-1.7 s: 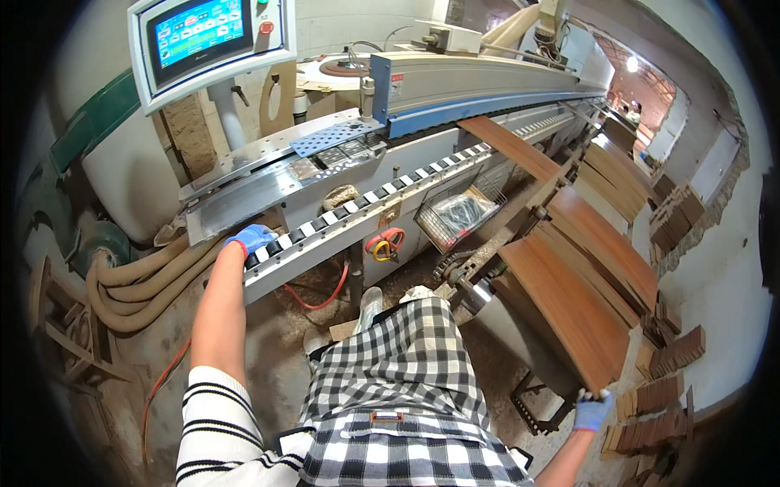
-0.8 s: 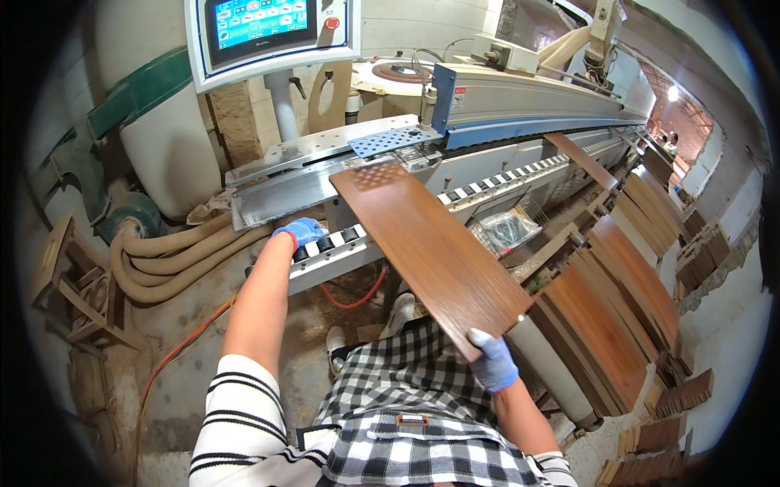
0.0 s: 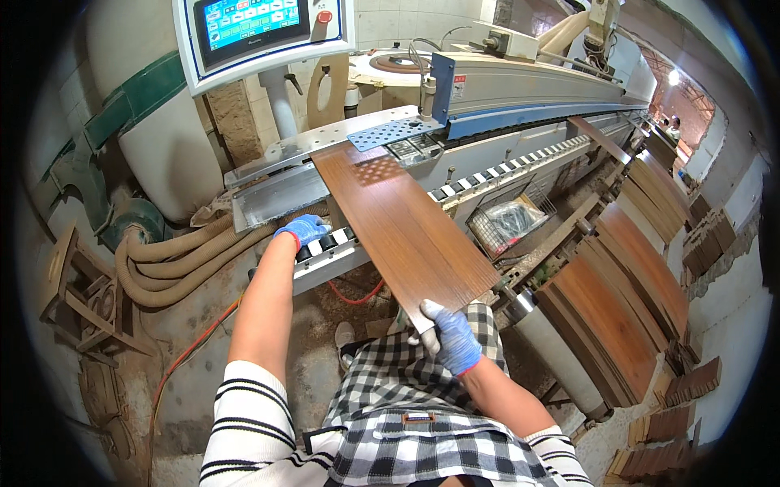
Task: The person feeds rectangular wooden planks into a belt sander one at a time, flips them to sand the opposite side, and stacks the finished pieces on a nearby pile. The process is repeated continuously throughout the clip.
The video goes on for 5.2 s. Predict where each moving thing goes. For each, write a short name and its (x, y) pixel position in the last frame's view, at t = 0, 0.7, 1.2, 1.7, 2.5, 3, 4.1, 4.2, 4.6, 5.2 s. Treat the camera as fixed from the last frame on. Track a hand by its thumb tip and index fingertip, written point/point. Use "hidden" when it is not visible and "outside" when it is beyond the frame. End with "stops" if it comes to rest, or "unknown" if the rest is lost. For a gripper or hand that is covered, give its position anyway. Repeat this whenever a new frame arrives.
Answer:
brown wooden plank: (402, 229) (486, 201) (623, 142) stops
brown wooden plank: (606, 323) (606, 323) (606, 323) (611, 323) (584, 339) (478, 259) (460, 217) (472, 215) (520, 201) (601, 161)
left hand: (330, 230)/(323, 228) (323, 231)/(322, 229) (313, 230)/(314, 230) (313, 226)/(313, 228) (388, 316)/(384, 299) (404, 311)/(398, 283) (431, 252)/(400, 231) (446, 246)/(413, 225) (486, 214)/(456, 196) (550, 308)/(541, 277)
right hand: (425, 302)/(419, 307) (523, 241)/(517, 250) (629, 374)/(639, 372) (637, 398)/(639, 396) (586, 420)/(584, 403) (521, 339)/(512, 321) (514, 328)/(490, 331) (532, 337)/(510, 340) (603, 379)/(596, 376) (635, 400)/(641, 399)

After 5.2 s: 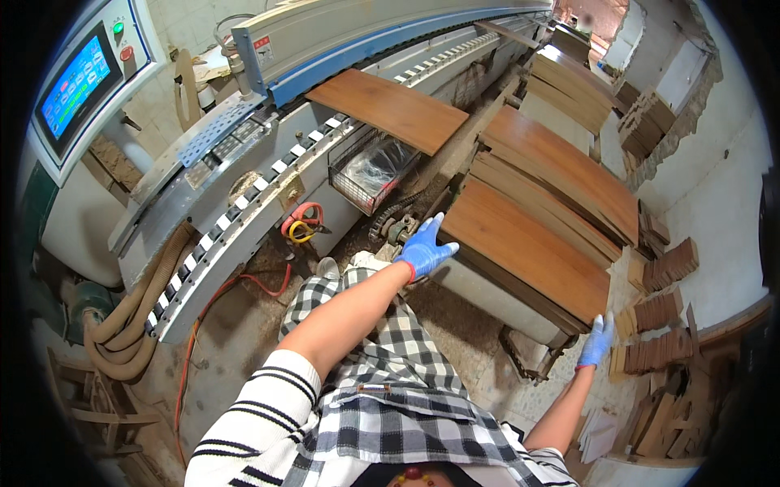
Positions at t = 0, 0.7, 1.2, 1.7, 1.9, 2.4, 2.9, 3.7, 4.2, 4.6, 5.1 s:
brown wooden plank: (533, 250) (399, 274) (195, 279) (199, 280) (223, 270) (238, 250) (268, 189) (371, 100) stops
brown wooden plank: hidden (525, 257) (525, 257) (525, 257) (525, 257) (525, 257) (525, 257) (531, 248) (502, 289) (343, 263) (187, 274)
left hand: (455, 248)/(437, 215) (315, 249)/(305, 239) (256, 287)/(247, 266) (230, 294)/(210, 268) (227, 292)/(208, 265) (249, 266)/(226, 241) (300, 215)/(266, 203) (456, 247)/(441, 210) (410, 266)/(402, 260) (288, 256)/(281, 251) (233, 295)/(223, 274)
right hand: (601, 318)/(608, 314) (536, 323)/(525, 308) (327, 316)/(315, 321) (362, 305)/(366, 255) (392, 311)/(423, 248) (435, 292)/(450, 254) (468, 312)/(463, 298) (597, 313)/(605, 312) (595, 345)/(588, 350) (501, 298)/(487, 288) (319, 310)/(311, 316)

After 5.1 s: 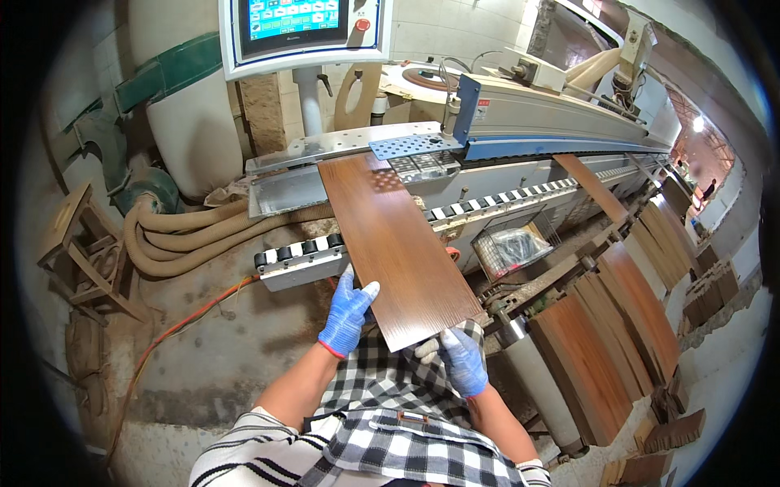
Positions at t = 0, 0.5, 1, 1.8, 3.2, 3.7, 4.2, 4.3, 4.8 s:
brown wooden plank: (396, 247) (404, 243) (445, 237) (515, 223) (601, 190) stops
brown wooden plank: (587, 363) (587, 363) (587, 363) (587, 363) (520, 335) (405, 252) (392, 243) (396, 243) (436, 236)
left hand: (379, 284)/(367, 261) (365, 281)/(344, 253) (391, 274)/(370, 243) (476, 238)/(451, 212) (452, 284)/(444, 272) (389, 282)/(391, 269) (366, 282)/(343, 252) (366, 284)/(344, 254) (401, 272)/(376, 244)
right hand: (447, 332)/(428, 335) (449, 386)/(455, 394) (447, 384)/(453, 395) (506, 384)/(494, 391) (572, 417)/(568, 408) (454, 341)/(440, 344) (451, 364)/(448, 363) (456, 382)/(452, 382) (452, 384)/(450, 381)

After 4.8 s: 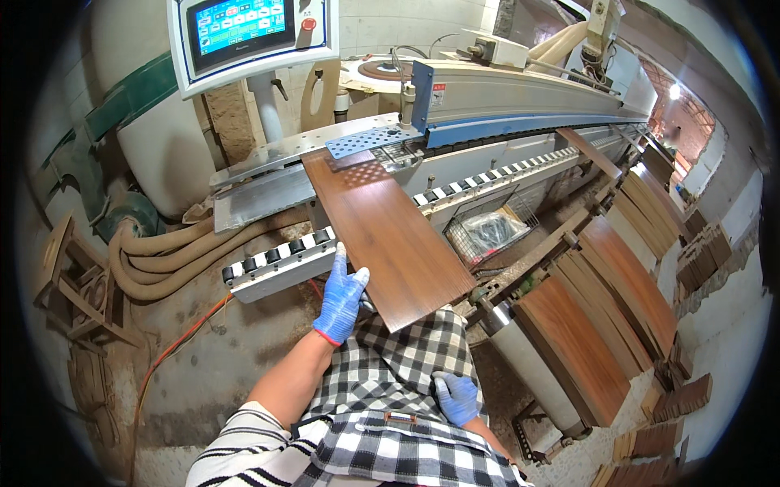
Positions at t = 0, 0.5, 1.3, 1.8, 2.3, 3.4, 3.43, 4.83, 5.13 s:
brown wooden plank: (384, 235) (436, 218) (621, 159) stops
brown wooden plank: (580, 343) (580, 343) (578, 345) (554, 375) (454, 289) (336, 247) (338, 247) (560, 196) (560, 196)
left hand: (367, 272)/(341, 246) (419, 249)/(389, 226) (521, 325)/(520, 291) (495, 322)/(486, 314) (407, 269)/(399, 261) (319, 279)/(301, 252) (321, 278)/(303, 252) (481, 267)/(478, 251) (518, 325)/(516, 296)
right hand: (438, 380)/(435, 377) (441, 380)/(438, 377) (612, 417)/(618, 422) (599, 445)/(593, 444) (544, 368)/(534, 358) (436, 379)/(439, 384) (436, 378)/(439, 383) (612, 411)/(618, 410) (605, 417)/(610, 419)

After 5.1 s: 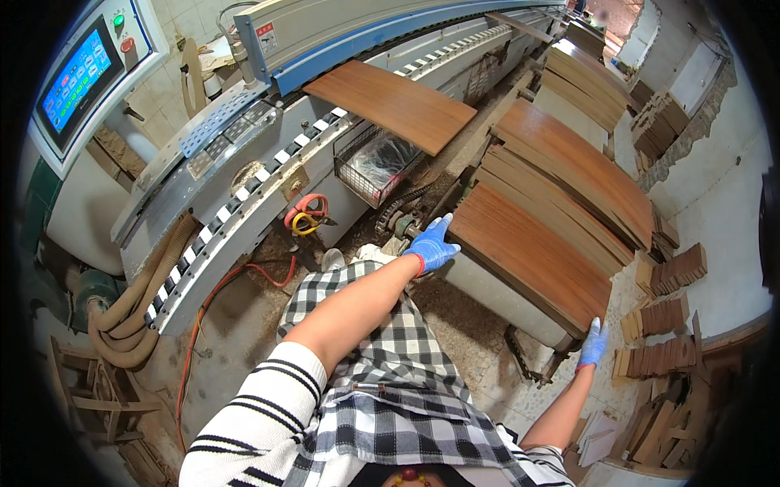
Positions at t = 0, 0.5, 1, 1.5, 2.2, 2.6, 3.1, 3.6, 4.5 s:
brown wooden plank: (536, 253) (500, 296) (276, 263) (141, 309) (132, 301) (144, 274) (224, 191) (289, 54) (289, 54)
brown wooden plank: hidden hidden (532, 255) (532, 255) (532, 255) (532, 255) (532, 255) (532, 255) (468, 285)
left hand: (457, 248)/(446, 215) (409, 264)/(404, 258) (263, 254)/(262, 243) (204, 310)/(192, 288) (207, 302)/(192, 277) (245, 257)/(222, 235) (306, 191)/(277, 178) (419, 211)/(411, 192) (369, 257)/(364, 249)
right hand: (596, 319)/(604, 317) (591, 351)/(584, 345) (455, 296)/(443, 291) (285, 342)/(286, 352) (374, 337)/(382, 338) (376, 337)/(387, 340) (440, 318)/(433, 323) (597, 322)/(608, 320) (567, 338)/(560, 329)

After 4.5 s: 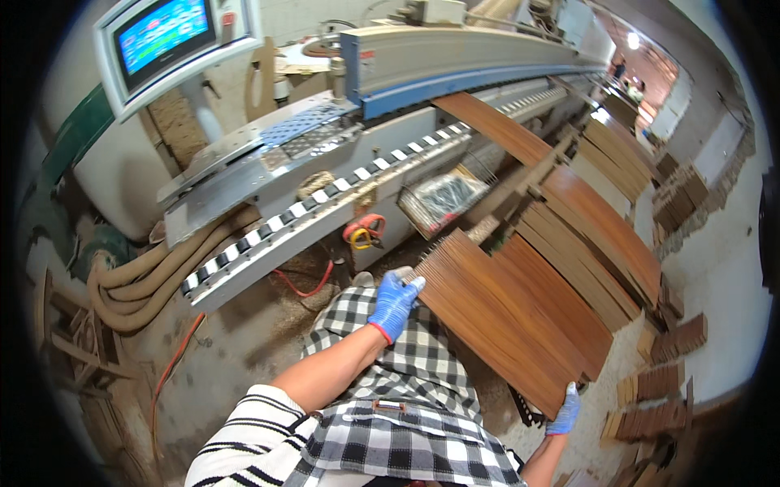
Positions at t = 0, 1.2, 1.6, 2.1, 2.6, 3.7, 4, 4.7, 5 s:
brown wooden plank: (500, 319) (255, 249) (287, 238) (367, 199) (448, 173) (504, 121) stops
brown wooden plank: (563, 298) (563, 298) (563, 298) (563, 298) (563, 298) (516, 336) (425, 273) (273, 245) (278, 243)
left hand: (420, 279)/(415, 272) (260, 290)/(242, 264) (283, 273)/(264, 248) (350, 230)/(328, 206) (407, 184)/(380, 169) (440, 293)/(432, 284) (362, 252)/(357, 247) (271, 290)/(252, 270) (267, 290)/(251, 266)
right hand: (574, 381)/(567, 375) (400, 343)/(399, 345) (415, 354)/(413, 353) (420, 353)/(416, 352) (570, 355)/(560, 351) (582, 393)/(576, 387) (541, 338)/(530, 329) (356, 321)/(345, 332) (405, 346)/(411, 348)

